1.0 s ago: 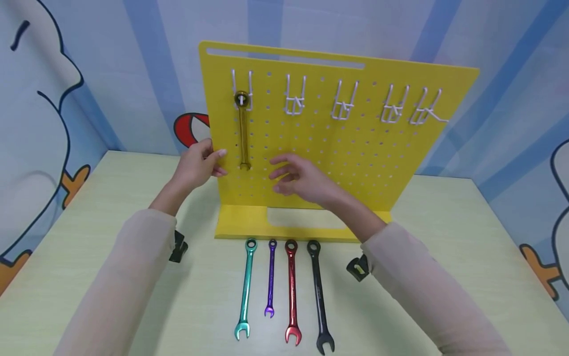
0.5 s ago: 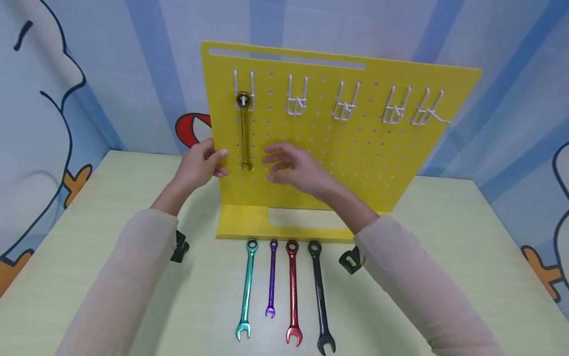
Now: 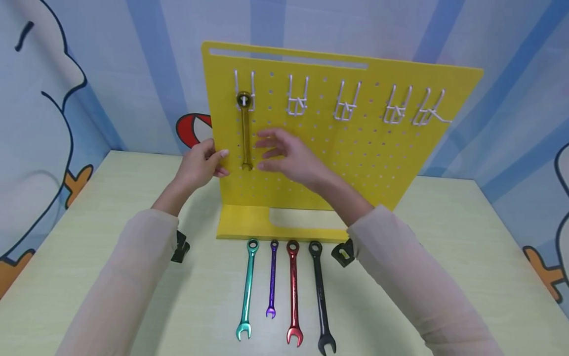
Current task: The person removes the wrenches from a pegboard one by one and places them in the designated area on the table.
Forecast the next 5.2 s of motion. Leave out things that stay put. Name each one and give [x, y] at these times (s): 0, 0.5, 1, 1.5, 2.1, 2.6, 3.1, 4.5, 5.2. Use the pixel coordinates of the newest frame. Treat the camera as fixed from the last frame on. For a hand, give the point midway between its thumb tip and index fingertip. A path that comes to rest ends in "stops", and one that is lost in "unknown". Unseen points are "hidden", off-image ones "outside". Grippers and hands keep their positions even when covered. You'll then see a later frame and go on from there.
gold combination wrench: [245, 132] [245, 132] [245, 132] [245, 136] [246, 142] [249, 147] [250, 152] [253, 154] hidden
right hand: [258, 153] [254, 143] [249, 137] [248, 139] [246, 141] [250, 145] [250, 152] [253, 154] unknown

